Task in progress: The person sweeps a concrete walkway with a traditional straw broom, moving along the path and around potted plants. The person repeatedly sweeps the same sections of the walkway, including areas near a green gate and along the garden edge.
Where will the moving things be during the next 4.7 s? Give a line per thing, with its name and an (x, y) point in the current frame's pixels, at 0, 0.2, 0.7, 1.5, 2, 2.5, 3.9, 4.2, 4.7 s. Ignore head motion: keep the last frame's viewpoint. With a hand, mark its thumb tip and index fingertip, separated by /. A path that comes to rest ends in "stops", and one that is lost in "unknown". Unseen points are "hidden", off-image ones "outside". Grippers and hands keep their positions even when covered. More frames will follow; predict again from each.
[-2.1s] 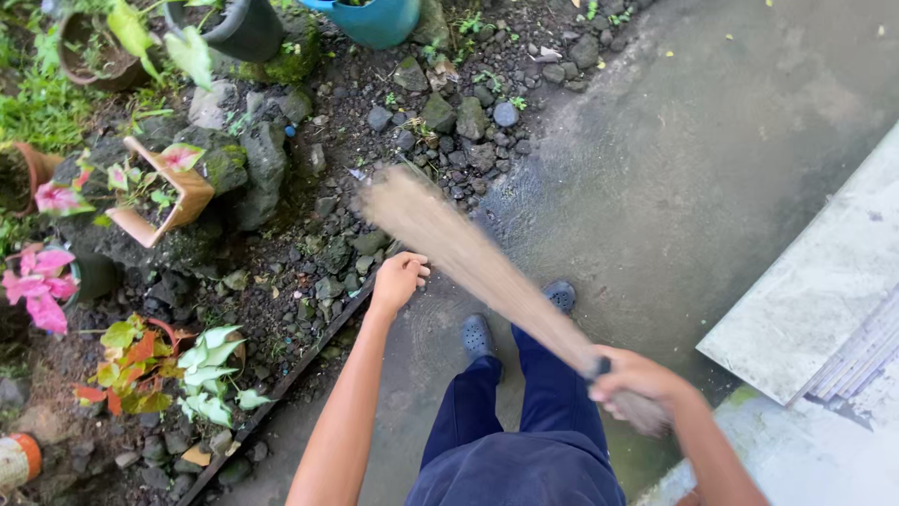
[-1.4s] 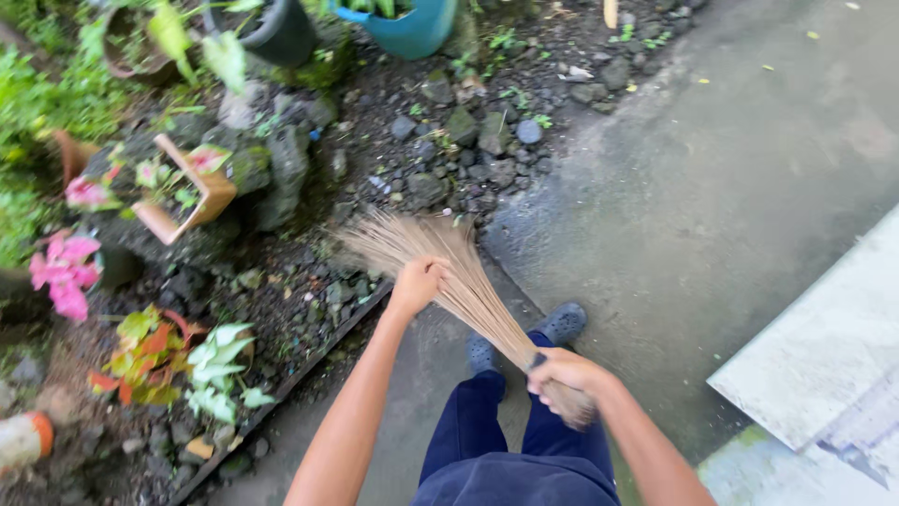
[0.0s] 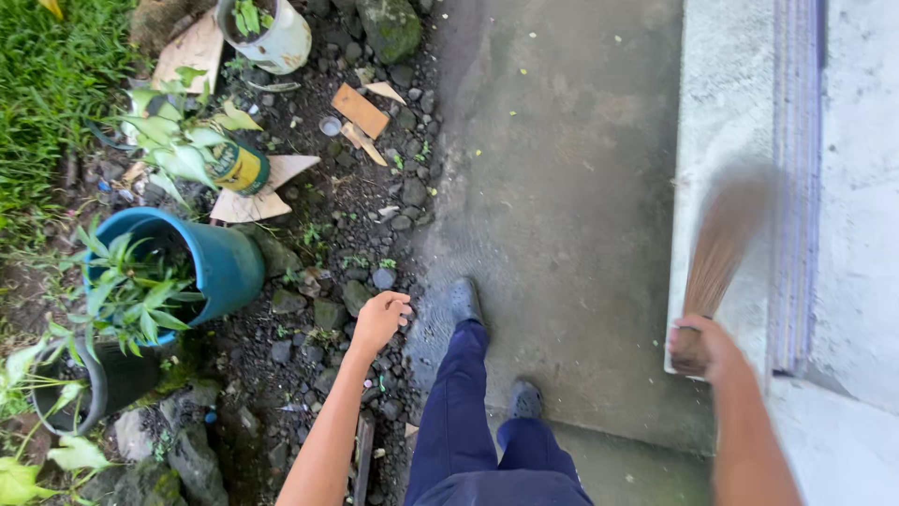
straw broom: (716, 260) (537, 267) (557, 256) (529, 158) (530, 114) (634, 34) outside outside outside
left hand: (397, 303)/(407, 300) (378, 275)/(387, 273) (389, 199)/(398, 201) (457, 98)/(462, 104) (479, 87)/(484, 93) (460, 22)/(464, 28) outside outside outside
right hand: (669, 326)/(669, 335) (529, 329)/(530, 333) (620, 315)/(620, 308) (642, 207)/(620, 194) (549, 165)/(554, 166) (699, 83)/(694, 92) outside outside outside

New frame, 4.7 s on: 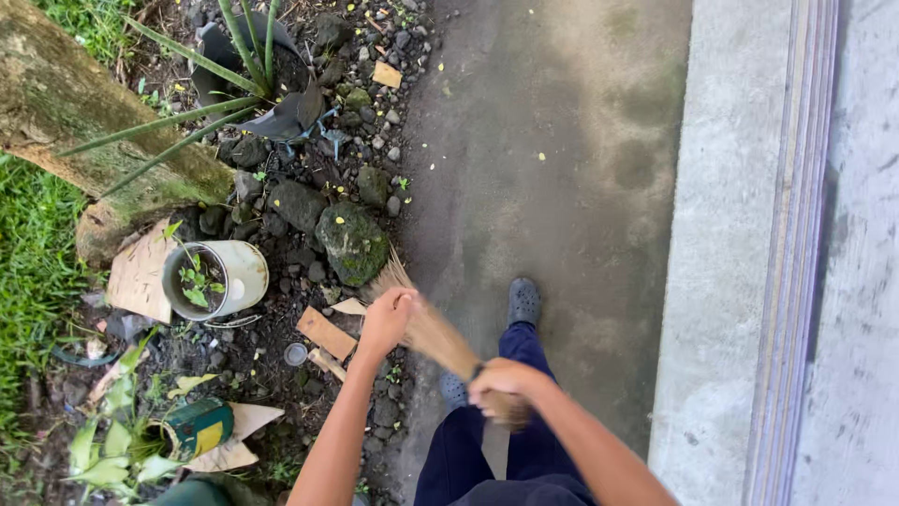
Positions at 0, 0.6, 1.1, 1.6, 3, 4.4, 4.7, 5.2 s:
straw broom: (442, 342) (516, 225) (627, 150) (384, 204) (391, 116) (278, 259) (391, 404) (316, 404)
left hand: (404, 297)/(412, 293) (387, 290)/(395, 286) (360, 245)/(370, 243) (348, 190)/(357, 191) (368, 270)/(371, 267) (437, 405)/(436, 399) (445, 439)/(444, 432) (454, 479)/(454, 470)
right hand: (483, 399)/(488, 397) (519, 281)/(526, 282) (660, 220)/(664, 218) (448, 248)/(443, 243) (463, 136)/(464, 129) (397, 258)/(403, 256) (432, 360)/(443, 357) (385, 398)/(392, 398)

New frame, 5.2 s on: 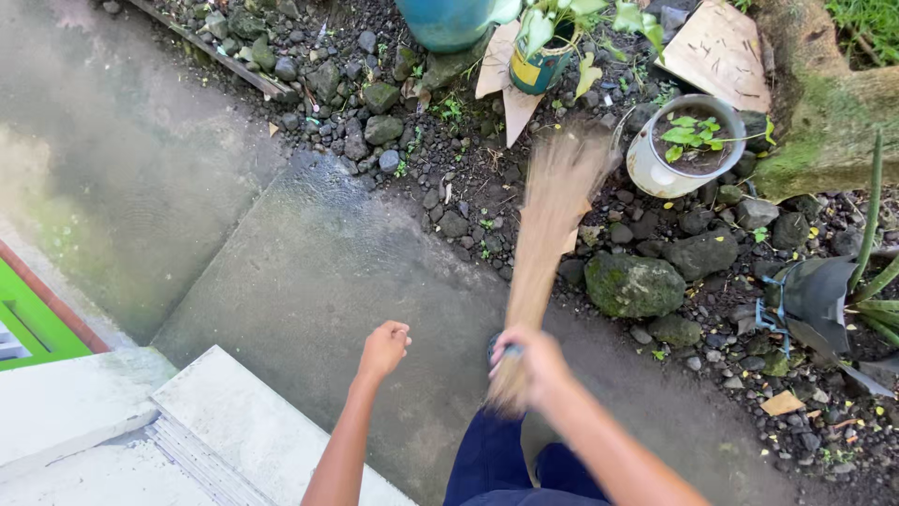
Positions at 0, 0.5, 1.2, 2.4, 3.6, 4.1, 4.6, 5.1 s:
straw broom: (537, 267) (615, 221) (588, 217) (788, 112) (501, 230) (423, 318) (621, 229) (588, 367)
left hand: (400, 332)/(405, 328) (392, 317)/(397, 311) (387, 323)/(392, 319) (474, 288)/(475, 287) (329, 290)/(336, 290) (360, 265)/(368, 266) (400, 295)/(405, 299) (464, 292)/(465, 292)
right hand: (512, 337)/(509, 346) (588, 263)/(588, 269) (575, 259)/(573, 264) (786, 184)/(787, 192) (519, 266)/(522, 274) (447, 365)/(448, 373) (579, 322)/(589, 329) (600, 408)/(602, 418)

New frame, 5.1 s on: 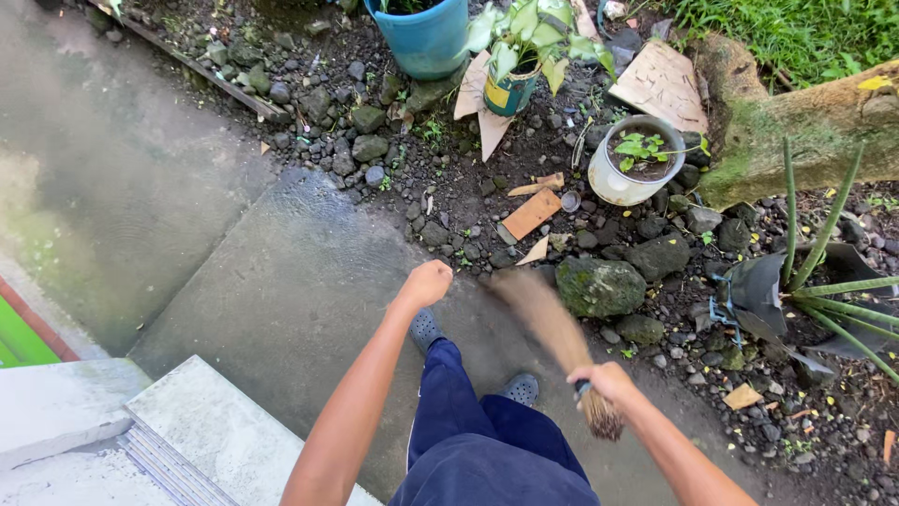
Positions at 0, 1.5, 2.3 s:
straw broom: (559, 342) (566, 288) (590, 314)
left hand: (446, 274)/(447, 276) (432, 256)/(431, 255) (466, 265)/(464, 264)
right hand: (571, 377)/(573, 387) (572, 315)/(570, 321) (591, 342)/(587, 349)

